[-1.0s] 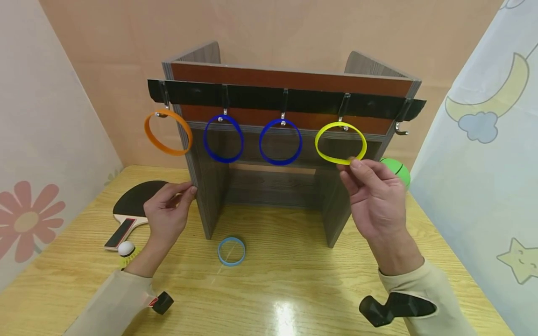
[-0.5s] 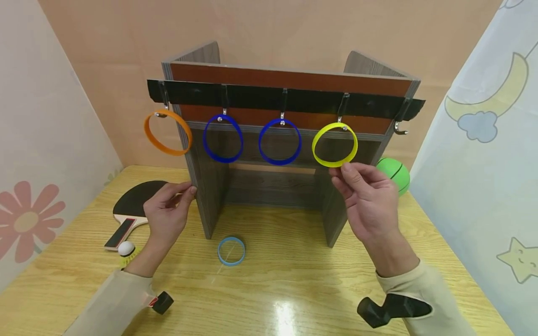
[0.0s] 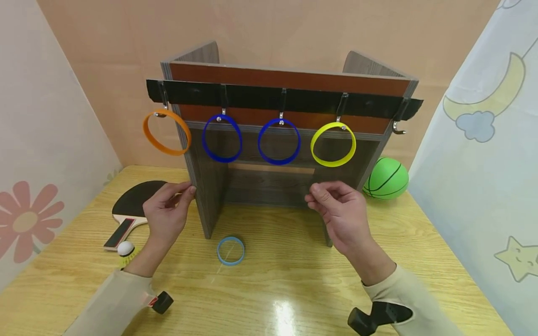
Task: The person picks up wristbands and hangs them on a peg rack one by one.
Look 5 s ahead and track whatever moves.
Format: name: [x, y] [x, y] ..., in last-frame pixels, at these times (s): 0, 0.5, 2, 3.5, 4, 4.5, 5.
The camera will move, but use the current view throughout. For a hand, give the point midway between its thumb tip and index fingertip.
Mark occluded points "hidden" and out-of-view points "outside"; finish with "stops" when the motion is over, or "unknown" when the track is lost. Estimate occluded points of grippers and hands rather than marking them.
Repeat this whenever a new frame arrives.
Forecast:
light blue wristband: [231, 250] [231, 250] [231, 251] [238, 256] [249, 261] [266, 253] [296, 241]
right hand: [321, 189] [286, 214] [244, 248] [250, 256] [266, 261] [290, 257] [324, 245]

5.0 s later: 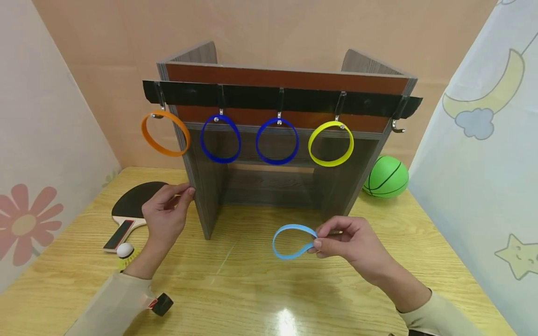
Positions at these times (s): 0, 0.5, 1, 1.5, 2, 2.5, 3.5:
light blue wristband: [295, 242] [334, 213] [374, 167] [393, 140] [395, 143] [392, 147] [388, 146]
right hand: [323, 245] [369, 221] [409, 184] [420, 164] [414, 165] [403, 167] [399, 168]

